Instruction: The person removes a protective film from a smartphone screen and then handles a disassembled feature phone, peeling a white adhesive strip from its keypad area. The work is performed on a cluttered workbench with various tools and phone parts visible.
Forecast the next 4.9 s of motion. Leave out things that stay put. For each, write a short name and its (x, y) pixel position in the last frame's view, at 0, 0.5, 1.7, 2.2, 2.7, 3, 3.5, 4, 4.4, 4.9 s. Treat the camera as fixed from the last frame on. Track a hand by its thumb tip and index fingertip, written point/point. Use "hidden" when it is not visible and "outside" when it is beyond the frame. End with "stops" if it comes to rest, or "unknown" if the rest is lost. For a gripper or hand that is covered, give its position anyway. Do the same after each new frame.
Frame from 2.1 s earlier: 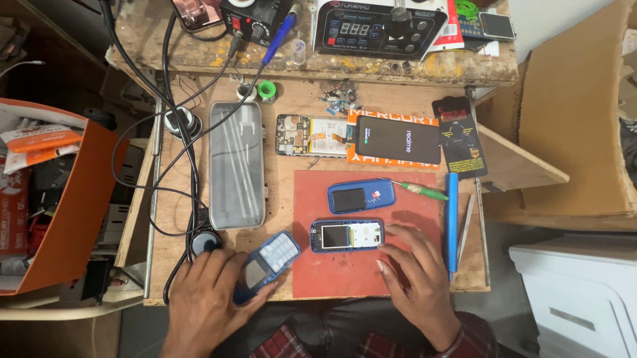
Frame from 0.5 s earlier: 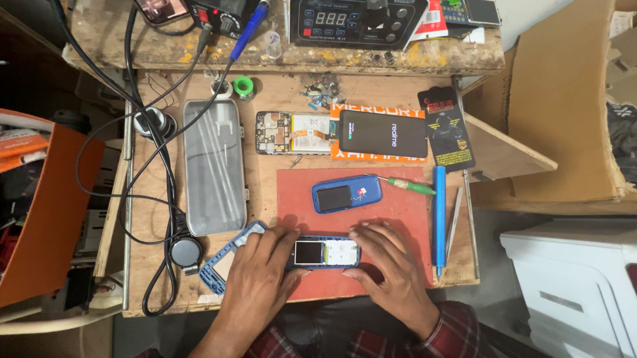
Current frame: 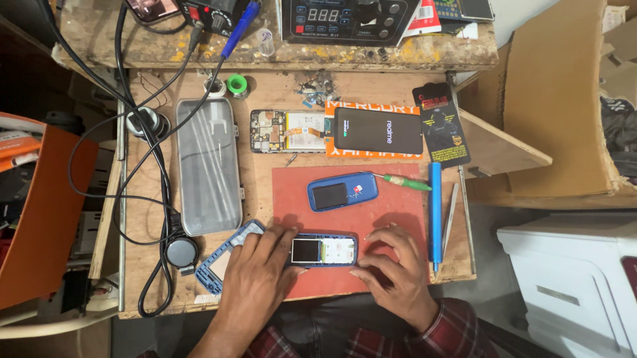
blue feature phone front housing: (229, 258) (229, 258) (229, 258) (229, 258) (229, 258) (231, 260) (235, 284) (318, 354) (304, 337) (308, 344)
feature phone body with exposed screen: (320, 251) (322, 249) (316, 257) (334, 269) (326, 227) stops
white rubber keypad: (247, 236) (247, 236) (247, 236) (247, 236) (246, 241) (246, 244) (260, 260) (340, 341) (322, 317) (325, 320)
left hand: (299, 273)/(291, 228) (298, 274)/(292, 228) (291, 290)/(285, 245) (307, 303)/(295, 255) (306, 256)/(289, 207) (249, 270)/(225, 243) (244, 295)/(220, 263) outside/(288, 336) (311, 347)/(305, 301) (324, 344)/(330, 315)
right hand: (353, 270)/(358, 258) (346, 280)/(344, 260) (386, 255)/(385, 244) (397, 249)/(402, 254) (380, 252)/(384, 250) (386, 254)/(395, 256) (382, 262)/(378, 249) (366, 345)/(357, 325) (348, 309)/(345, 312) (345, 300)/(345, 313)

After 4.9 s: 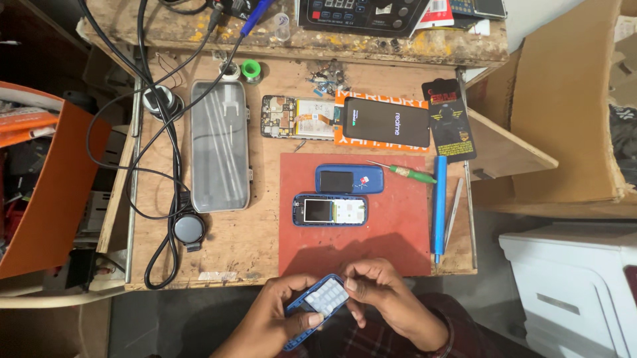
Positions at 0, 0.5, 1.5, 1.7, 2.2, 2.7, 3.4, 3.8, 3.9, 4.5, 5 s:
blue feature phone front housing: (312, 311) (314, 307) (322, 311) (322, 314) (325, 313) (320, 307) (314, 296) (314, 296) (314, 298) (322, 302) (329, 303)
white rubber keypad: (326, 297) (327, 296) (326, 300) (326, 302) (333, 300) (321, 293) (311, 285) (315, 285) (316, 287) (344, 320) (336, 296)
left hand: (324, 321)/(332, 294) (322, 313)/(327, 299) (318, 285)/(319, 287) (318, 286)/(318, 290) (317, 281)/(322, 288) (303, 275)/(311, 281) (290, 269)/(299, 275) (293, 273)/(302, 277) (296, 274)/(303, 279) (304, 287)/(310, 288) (303, 280)/(314, 278)
right hand: (347, 280)/(346, 294) (339, 285)/(336, 282) (330, 296)/(335, 287) (329, 300)/(334, 289) (339, 286)/(337, 285) (380, 241)/(346, 255) (376, 251)/(376, 244) (381, 245)/(373, 237) (372, 251)/(368, 238) (352, 315)/(363, 306) (345, 300)/(355, 285)

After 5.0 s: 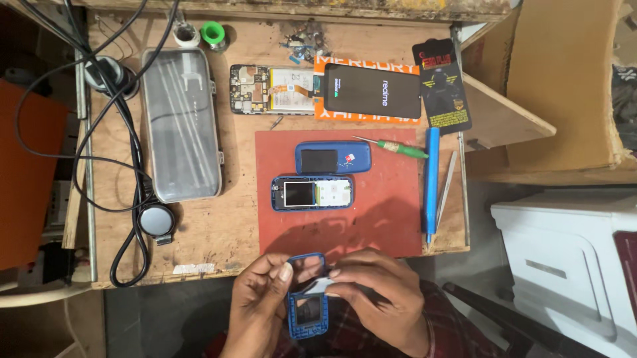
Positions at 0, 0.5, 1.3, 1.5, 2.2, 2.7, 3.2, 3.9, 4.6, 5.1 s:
blue feature phone front housing: (308, 296) (311, 297) (310, 296) (311, 297) (315, 296) (321, 302) (313, 294) (316, 292) (308, 287) (307, 292)
left hand: (285, 267)/(296, 265) (296, 269)/(310, 263) (308, 278)/(315, 265) (308, 278)/(313, 265) (309, 277)/(317, 262) (320, 286)/(320, 261) (309, 279)/(309, 256) (308, 278)/(313, 269) (301, 279)/(305, 275) (304, 283)/(309, 279)
right hand: (328, 289)/(338, 272) (314, 287)/(321, 271) (320, 280)/(326, 264) (323, 277)/(327, 268) (331, 272)/(332, 266) (328, 267)/(336, 258) (328, 274)/(328, 246) (332, 267)/(325, 251) (327, 276)/(334, 266) (333, 279)/(337, 269)

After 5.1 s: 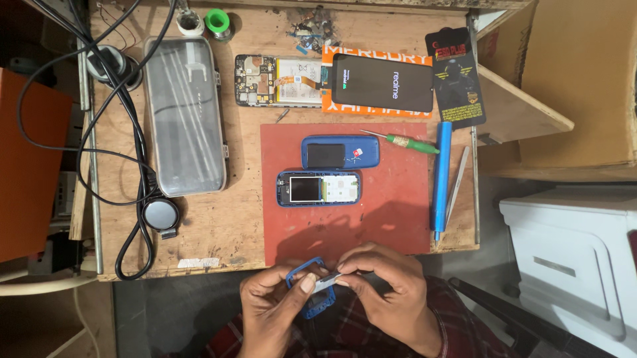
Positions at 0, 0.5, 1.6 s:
blue feature phone front housing: (313, 288) (323, 332) (319, 321)
white rubber keypad: (324, 282) hidden (320, 304)
left hand: (309, 280)/(314, 276) (312, 316)/(326, 290) (316, 328)/(328, 275)
right hand: (339, 277)/(344, 268) (363, 296)/(365, 285) (336, 289)/(337, 280)

